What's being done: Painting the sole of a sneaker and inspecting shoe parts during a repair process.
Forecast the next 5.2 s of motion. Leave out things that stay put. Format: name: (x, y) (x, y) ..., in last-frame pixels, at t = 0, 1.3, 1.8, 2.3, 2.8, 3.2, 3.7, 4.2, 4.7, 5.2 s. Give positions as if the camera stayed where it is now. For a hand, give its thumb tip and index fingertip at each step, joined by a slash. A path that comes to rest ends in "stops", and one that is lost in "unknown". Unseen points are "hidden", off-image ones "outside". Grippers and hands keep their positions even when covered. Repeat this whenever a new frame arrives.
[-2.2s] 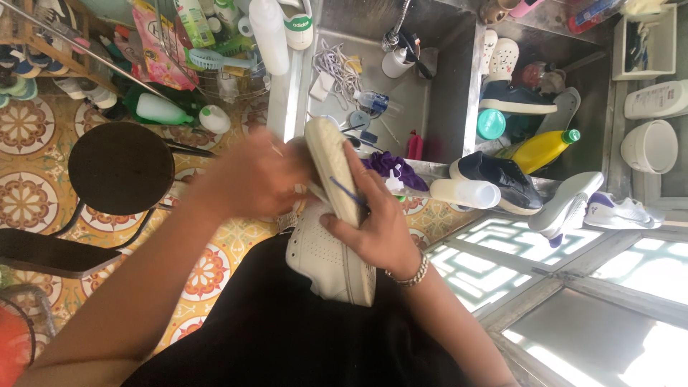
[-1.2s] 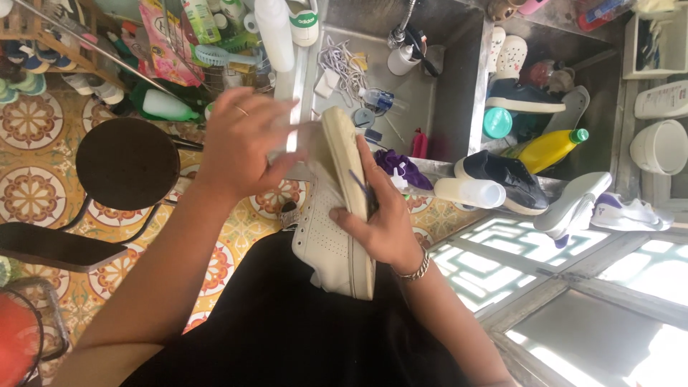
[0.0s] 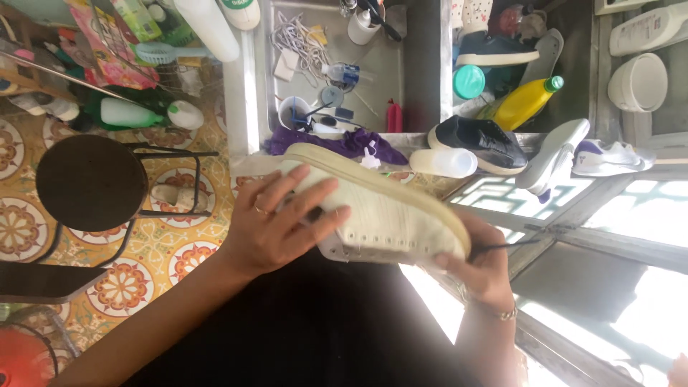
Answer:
white sneaker with green heel tab: (371, 215) (369, 215) (372, 211) (371, 215) (350, 199) (245, 172) (254, 152) (236, 131) stops
white sneaker with green heel tab and detached sole: (239, 11) (239, 11) (239, 11) (239, 11) (239, 11) (239, 11) (239, 11) (239, 11) outside outside
thin blue paintbrush: (505, 245) (464, 248) (436, 242) (426, 244) (459, 240) (469, 232) (459, 226) (467, 237) (473, 254) hidden
left hand: (323, 211)/(347, 205) (357, 241)/(322, 136) (369, 231)/(341, 165) (366, 225)/(344, 176) (307, 156)/(293, 133) (178, 162)/(174, 161) (211, 118)/(202, 110) (231, 107)/(192, 83) (267, 8)/outside (354, 114)/(336, 96)
right hand: (442, 256)/(440, 212) (420, 254)/(422, 222) (409, 251)/(407, 222) (400, 258)/(396, 235) (413, 254)/(410, 222) (429, 237)/(427, 215) (422, 231)/(421, 216) (432, 238)/(435, 223) (440, 252)/(444, 241) (425, 213)/(427, 205)

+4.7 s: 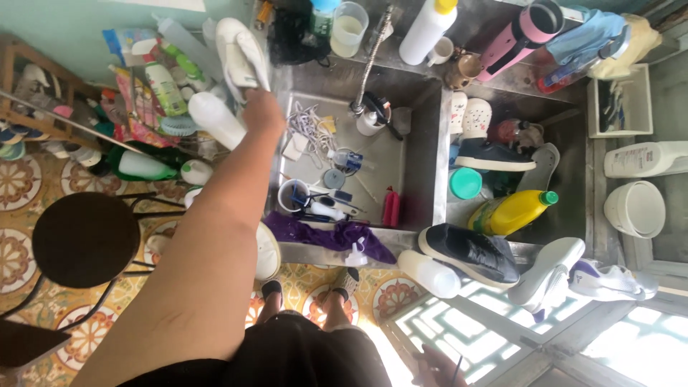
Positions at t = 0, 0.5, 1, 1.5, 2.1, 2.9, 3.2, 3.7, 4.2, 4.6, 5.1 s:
white sneaker with green heel tab and detached sole: (243, 59) (327, 156) (365, 292) (340, 363) (333, 376) (330, 367) outside outside outside outside outside
thin blue paintbrush: (456, 370) hidden hidden hidden (381, 363) (383, 352) (391, 356) (406, 363) (424, 339) (420, 347) (409, 374)
left hand: (272, 109)/(262, 95) (335, 235)/(320, 214) outside/(314, 380) outside/(294, 277) (340, 386)/(303, 277) (339, 382)/(303, 279) (340, 382)/(316, 265) outside/(345, 328) outside outside (326, 367)/(316, 303)
right hand: (421, 362)/(426, 348) (401, 338)/(404, 327) (377, 298)/(385, 255) (356, 332)/(367, 285) (354, 369)/(349, 313) (355, 364)/(349, 312) (355, 377)/(350, 326) (371, 374)/(368, 320) (389, 335)/(381, 307) (378, 342)/(371, 313) (365, 368)/(363, 328)

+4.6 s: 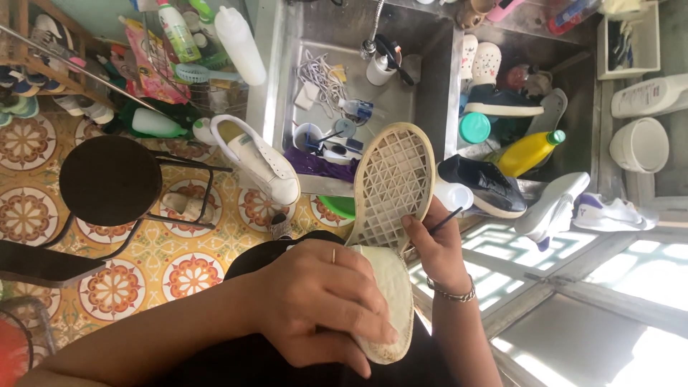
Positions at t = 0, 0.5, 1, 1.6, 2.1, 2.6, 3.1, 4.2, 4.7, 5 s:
white sneaker with green heel tab and detached sole: (385, 239) (359, 231) (361, 234) (391, 221) (371, 232) (370, 223) (367, 221) (384, 243) (385, 256) (412, 255)
thin blue paintbrush: (445, 220) (436, 239) hidden hidden (421, 240) (413, 242) (418, 263) (412, 269) (395, 275) (424, 275)
left hand: (368, 377)/(388, 340) (371, 182)/(361, 132) (358, 150)/(373, 121) (392, 270)/(414, 236) (287, 286)/(310, 295) (330, 263)/(340, 250) (315, 246)/(303, 255) (338, 281)/(384, 265) (355, 318)/(379, 280) (369, 332)/(410, 272)
right hand: (406, 220)/(399, 196) (395, 238)/(393, 204) (390, 243)/(387, 208) (394, 253)/(400, 199) (406, 227)/(407, 210) (401, 222)/(414, 200) (412, 230)/(427, 206) (406, 251)/(419, 225) (405, 265)/(415, 230) (427, 266)/(442, 237)

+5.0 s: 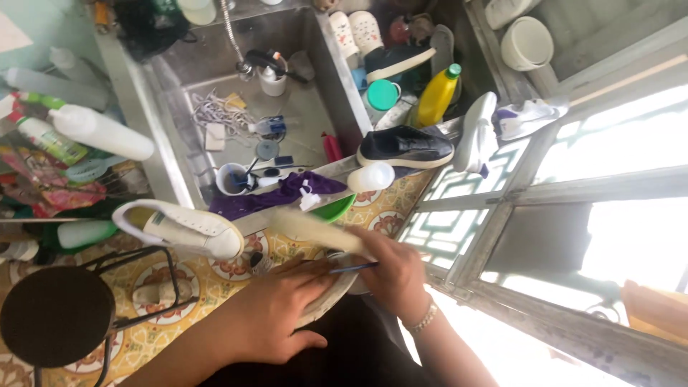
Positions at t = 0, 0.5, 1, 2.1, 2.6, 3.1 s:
white sneaker with green heel tab and detached sole: (328, 258) (362, 255) (270, 255) (191, 119) (173, 82) (146, 122)
thin blue paintbrush: (353, 268) hidden hidden (223, 81) (206, 62) (259, 119)
left hand: (321, 348)/(336, 273) (306, 346)/(338, 275) (304, 288)/(294, 238) outside/(264, 386) unknown
right hand: (355, 257)/(351, 226) (395, 234)/(393, 208) (333, 208)/(321, 183) (219, 108)/(228, 99) (204, 85)/(214, 76) (238, 131)/(239, 121)

